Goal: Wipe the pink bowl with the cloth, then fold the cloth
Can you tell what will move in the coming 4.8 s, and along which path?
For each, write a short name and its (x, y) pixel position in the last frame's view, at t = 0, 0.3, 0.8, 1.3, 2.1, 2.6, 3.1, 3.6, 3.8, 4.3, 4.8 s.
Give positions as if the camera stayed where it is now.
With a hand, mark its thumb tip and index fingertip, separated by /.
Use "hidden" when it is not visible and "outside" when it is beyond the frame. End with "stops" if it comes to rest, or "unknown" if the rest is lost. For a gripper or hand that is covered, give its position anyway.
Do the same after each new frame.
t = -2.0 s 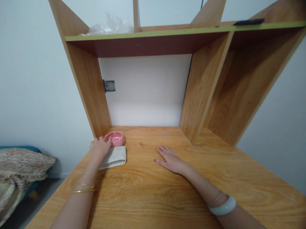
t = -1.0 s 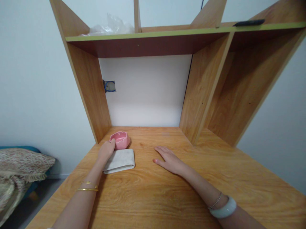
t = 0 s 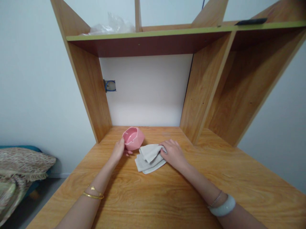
pink bowl: (133, 139) (141, 142) (151, 153) (149, 151) (155, 156) (155, 145) (154, 145) (154, 153) (154, 154) (155, 143) (156, 153)
light grey cloth: (151, 158) (171, 145) (164, 142) (160, 150) (162, 148) (166, 148) (165, 149) (166, 149) stops
left hand: (126, 137)/(131, 143) (134, 139)/(138, 145) (144, 149)/(144, 147) (147, 149)/(145, 139) (153, 157)/(153, 141) (154, 152)/(144, 135) (157, 156)/(147, 139) (152, 157)/(146, 139) (152, 156)/(145, 137) (158, 155)/(149, 142) (151, 158)/(145, 139)
right hand: (162, 149)/(160, 148) (181, 135)/(180, 131) (173, 139)/(167, 135) (158, 150)/(162, 137) (161, 147)/(161, 134) (164, 145)/(163, 135) (158, 147)/(165, 135) (161, 146)/(165, 130) (161, 148)/(163, 134) (161, 145)/(163, 135) (162, 146)/(167, 130)

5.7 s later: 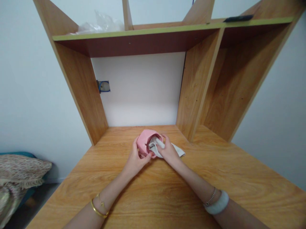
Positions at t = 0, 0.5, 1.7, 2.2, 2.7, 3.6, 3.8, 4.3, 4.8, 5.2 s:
pink bowl: (149, 143) (149, 154) (143, 146) (133, 139) (133, 136) (173, 136) (178, 137) stops
light grey cloth: (161, 148) (161, 149) (159, 140) (168, 145) (143, 171) (146, 170) stops
left hand: (152, 154)/(141, 138) (148, 158)/(143, 138) (141, 144)/(139, 145) (128, 138)/(131, 143) (129, 137)/(130, 140) (147, 157)/(146, 156) (142, 153)/(141, 156) (141, 159)/(139, 160) (140, 163)/(139, 163) (140, 164)/(139, 164)
right hand: (158, 145)/(161, 135) (156, 148)/(159, 131) (161, 139)/(165, 132) (166, 147)/(166, 144) (145, 159)/(143, 160) (184, 134)/(181, 131) (187, 135)/(186, 134) stops

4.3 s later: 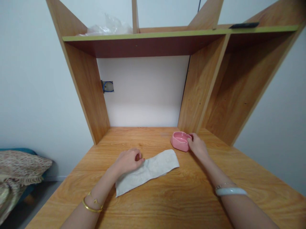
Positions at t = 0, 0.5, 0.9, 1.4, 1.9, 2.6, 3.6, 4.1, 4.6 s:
light grey cloth: (148, 171) (148, 171) (148, 171) (149, 171) (157, 170) (160, 156) (148, 152) (165, 157) (189, 159)
left hand: (143, 160)/(141, 161) (142, 163)/(140, 164) (142, 164)/(141, 165) (142, 164)/(143, 163) (142, 156)/(143, 155) (140, 147)/(145, 143) (141, 147)/(140, 142) (144, 159)/(147, 150) (145, 149)/(148, 153)
right hand: (189, 138)/(188, 135) (187, 137)/(189, 136) (188, 137)/(189, 136) (181, 135)/(180, 132) (157, 161)/(154, 160) (160, 142)/(157, 142) (156, 156)/(153, 147) (174, 153)/(174, 152) (194, 154)/(194, 152)

